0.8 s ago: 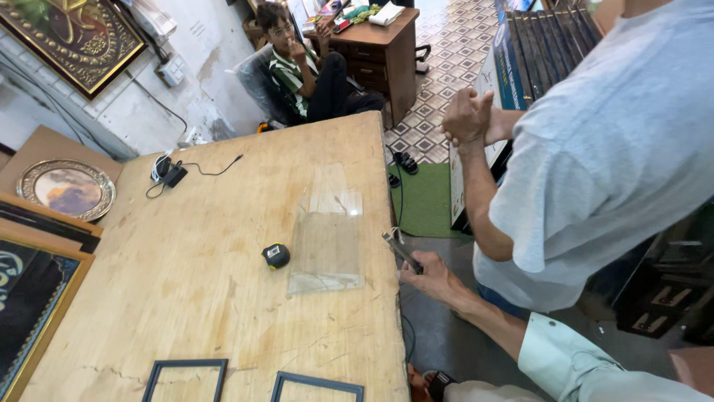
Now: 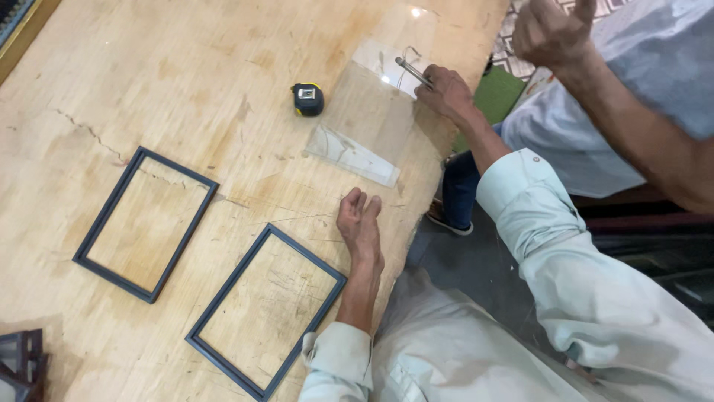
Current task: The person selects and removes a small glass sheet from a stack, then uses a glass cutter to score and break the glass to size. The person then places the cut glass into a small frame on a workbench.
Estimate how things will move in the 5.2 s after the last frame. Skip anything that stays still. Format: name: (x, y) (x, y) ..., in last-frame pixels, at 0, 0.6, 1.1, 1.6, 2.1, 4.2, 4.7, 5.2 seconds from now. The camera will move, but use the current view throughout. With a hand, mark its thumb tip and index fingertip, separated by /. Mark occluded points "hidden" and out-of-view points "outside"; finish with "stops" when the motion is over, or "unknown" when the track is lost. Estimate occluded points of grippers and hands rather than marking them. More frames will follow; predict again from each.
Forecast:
metal pen-style glass cutter: (417, 75) (408, 74) (417, 94) (397, 187) (362, 221) (384, 247) (379, 266) (359, 224)
small clear glass sheet: (364, 128) (363, 135) (295, 205) (264, 269) (273, 288) hidden hidden (277, 272)
left hand: (377, 201)/(359, 190) (367, 165)/(347, 173) (310, 227)/(302, 217) (240, 322)/(237, 304) (250, 360)/(251, 370) unknown
right hand: (415, 88)/(425, 76) (409, 92)/(423, 89) (417, 122)/(424, 107) (385, 216)/(378, 215) (353, 239)/(351, 238) (377, 242)/(360, 247) (377, 260)/(358, 266) (350, 226)/(336, 225)

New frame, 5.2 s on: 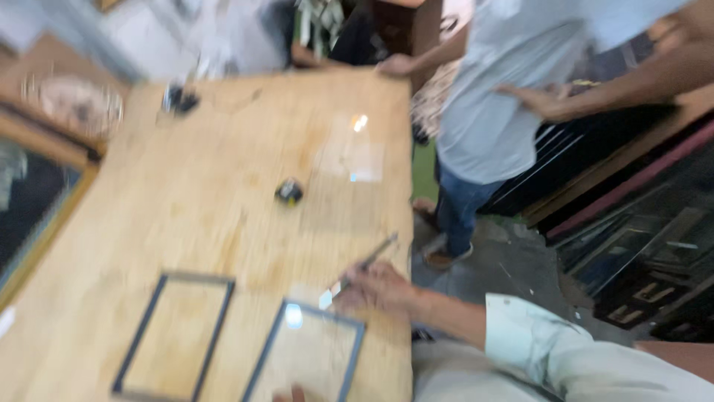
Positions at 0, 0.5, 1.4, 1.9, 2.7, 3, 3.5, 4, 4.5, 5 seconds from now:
metal pen-style glass cutter: (359, 269) (292, 279) (295, 279) (295, 283) (310, 291) (325, 296) (362, 307) (360, 270) (362, 267) (358, 360)
left hand: (337, 400)/(295, 367) outside/(294, 391) outside/(297, 391) outside/(296, 390) outside/(296, 391) outside/(296, 390) outside/(299, 390) outside/(295, 388) outside/(307, 401) (266, 364)/(263, 365)
right hand: (353, 272)/(342, 278) (285, 294)/(286, 294) (288, 296)/(290, 298) (289, 301)/(294, 304) (302, 309)/(304, 308) (318, 314)/(316, 314) (354, 323)/(348, 322) (364, 287)/(366, 283) (363, 293)/(365, 284) (347, 387)/(355, 382)

